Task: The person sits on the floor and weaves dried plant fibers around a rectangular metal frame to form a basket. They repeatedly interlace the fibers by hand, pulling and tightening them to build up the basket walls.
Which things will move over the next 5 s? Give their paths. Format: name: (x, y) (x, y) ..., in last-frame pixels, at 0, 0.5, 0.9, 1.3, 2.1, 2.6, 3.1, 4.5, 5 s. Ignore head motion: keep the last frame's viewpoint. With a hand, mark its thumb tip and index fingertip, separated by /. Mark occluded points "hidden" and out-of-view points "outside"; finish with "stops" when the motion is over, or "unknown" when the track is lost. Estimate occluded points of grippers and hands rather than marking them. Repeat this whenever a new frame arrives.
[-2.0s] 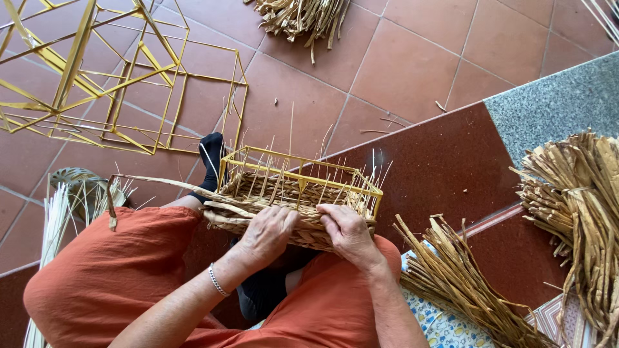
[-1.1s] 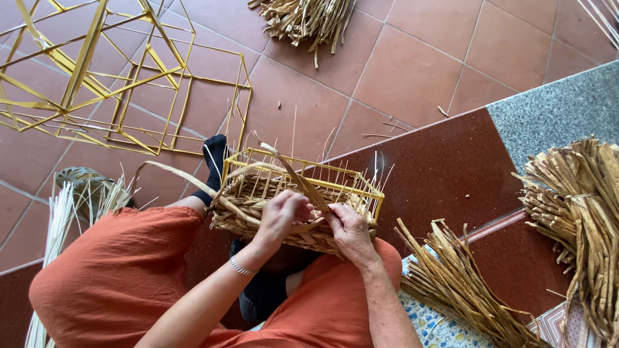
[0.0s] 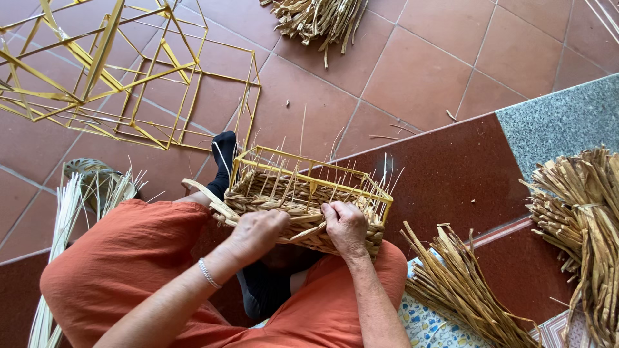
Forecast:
dried fiber strand: (305, 233) (262, 231) (190, 187) (260, 161) (273, 118) (408, 240) (362, 261) (384, 204) (384, 206)
left hand: (282, 224)/(280, 223) (255, 223)/(264, 208) (264, 196)/(253, 187) (299, 204)/(304, 200) (303, 195)/(305, 190) (306, 195)/(305, 189) (293, 204)/(297, 201) (286, 203)/(284, 205) (291, 216)/(283, 212)
right hand: (324, 205)/(328, 210) (324, 204)/(318, 200) (320, 220)/(316, 208) (329, 202)/(331, 192) (319, 200)/(333, 180) (345, 202)/(342, 203) (320, 206)/(327, 199) (384, 197)/(384, 188) (387, 195)/(384, 185)

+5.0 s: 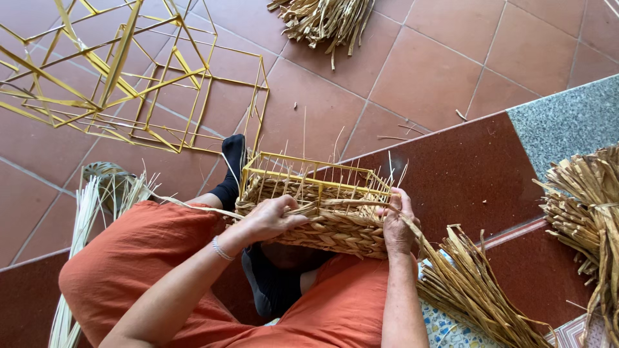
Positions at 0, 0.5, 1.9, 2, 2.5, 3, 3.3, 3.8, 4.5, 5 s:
dried fiber strand: (392, 208) (383, 229) hidden hidden hidden hidden hidden hidden hidden hidden
left hand: (299, 218)/(291, 213) (273, 218)/(271, 219) (250, 238)/(256, 232) (252, 232)/(259, 219) (297, 227)/(299, 217) (306, 219)/(307, 218) (286, 221)/(293, 196) (257, 219)/(263, 204) (267, 218)/(274, 203) (300, 191)/(298, 190)
right hand: (394, 196)/(392, 187) (393, 197)/(393, 188) (314, 226)/(307, 207) (312, 227)/(305, 208) (318, 213)/(316, 209) (317, 209)/(315, 203) (312, 215)/(308, 209) (314, 204)/(319, 197) (305, 211)/(302, 202) (310, 208)/(306, 204)

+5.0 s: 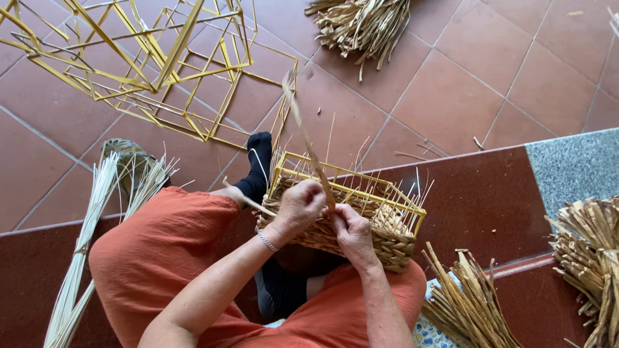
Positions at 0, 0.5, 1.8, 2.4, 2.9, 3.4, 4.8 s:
left hand: (321, 195)/(319, 194) (294, 206)/(307, 188) (295, 224)/(302, 213) (295, 206)/(300, 210) (278, 207)/(271, 198) (277, 204)/(266, 202) (301, 236)/(301, 228)
right hand: (330, 214)/(326, 209) (319, 214)/(318, 209) (318, 211)/(316, 205) (313, 205)/(311, 200) (308, 205)/(312, 205) (411, 233)/(423, 228) (421, 277)/(428, 281)

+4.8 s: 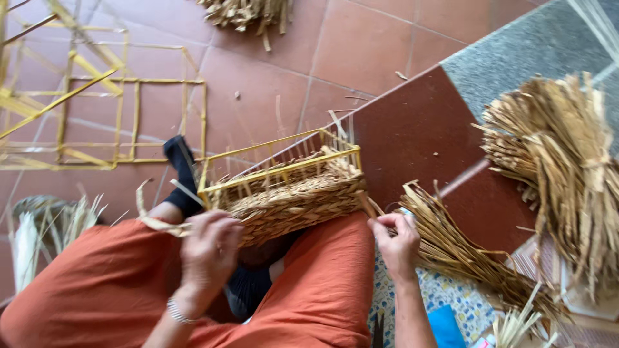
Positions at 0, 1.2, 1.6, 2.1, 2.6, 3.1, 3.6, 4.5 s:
woven basket on yellow metal frame: (283, 191) (289, 185) (292, 185) (293, 185) (294, 183) (289, 185) (293, 184) (287, 184)
dried fiber strand: (370, 209) (158, 238) (164, 233) (176, 222) (199, 199) (186, 207) (183, 223) (162, 214)
left hand: (237, 228)/(233, 221) (260, 210)/(252, 208) (258, 216)/(256, 210) (232, 232)/(232, 226) (254, 208)/(253, 199) (258, 228)/(254, 223) (217, 224)/(211, 219) (212, 216)/(212, 206)
right hand: (373, 222)/(380, 223) (273, 214)/(270, 208) (270, 201)/(272, 197) (264, 202)/(257, 197) (269, 203)/(265, 198) (257, 203)/(255, 201) (256, 198)/(258, 187) (252, 214)/(246, 207)

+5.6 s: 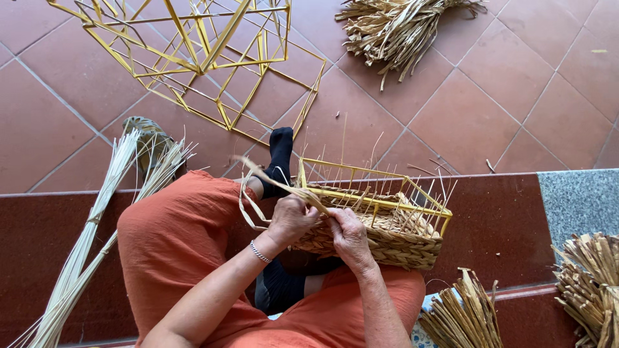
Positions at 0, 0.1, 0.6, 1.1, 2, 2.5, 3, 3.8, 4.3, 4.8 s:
dried fiber strand: (280, 185) (280, 190) (268, 206) (263, 208) (294, 161) (322, 184) (321, 197) (259, 190) (261, 189) (294, 166)
left hand: (315, 205)/(314, 202) (308, 209)/(308, 211) (298, 222)/(292, 206) (294, 220)/(289, 213) (299, 202)/(304, 193) (305, 197)/(310, 189) (292, 197)/(296, 200) (256, 204)/(248, 194) (285, 195)/(281, 197) (275, 205)/(275, 197)
right hand: (327, 218)/(324, 209) (326, 217)/(324, 208) (318, 220)/(318, 217) (315, 212)/(322, 204) (316, 207)/(318, 200) (303, 211)/(307, 211) (307, 207)/(311, 205) (306, 204)/(312, 198) (308, 204)/(311, 200) (335, 200)/(337, 195)

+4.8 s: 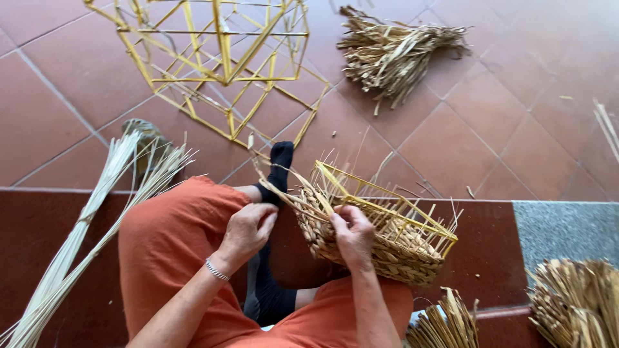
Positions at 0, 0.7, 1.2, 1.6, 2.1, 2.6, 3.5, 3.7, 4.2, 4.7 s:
woven basket on yellow metal frame: (374, 224) (335, 248) (332, 244) (322, 241) (328, 245) (329, 245) (330, 239) (332, 237) (352, 243) (363, 251)
dried fiber strand: hidden hidden hidden hidden hidden hidden hidden hidden outside (321, 247)
left hand: (275, 215)/(274, 208) (295, 255)/(280, 212) (325, 266)/(334, 265) (362, 272)/(354, 264) (339, 281)/(353, 282) (342, 290)/(344, 226) (317, 246)/(325, 240) (318, 244)/(326, 236) (342, 261)/(352, 253) (299, 215)/(310, 216)
right hand: (333, 214)/(334, 209) (386, 269)/(390, 257) (378, 269)/(382, 262) (381, 277)/(379, 272) (369, 268)/(371, 266) (368, 272)/(368, 267) (411, 312)/(412, 310) (418, 330)/(420, 326) (426, 327)/(431, 328) (391, 276)/(391, 270)

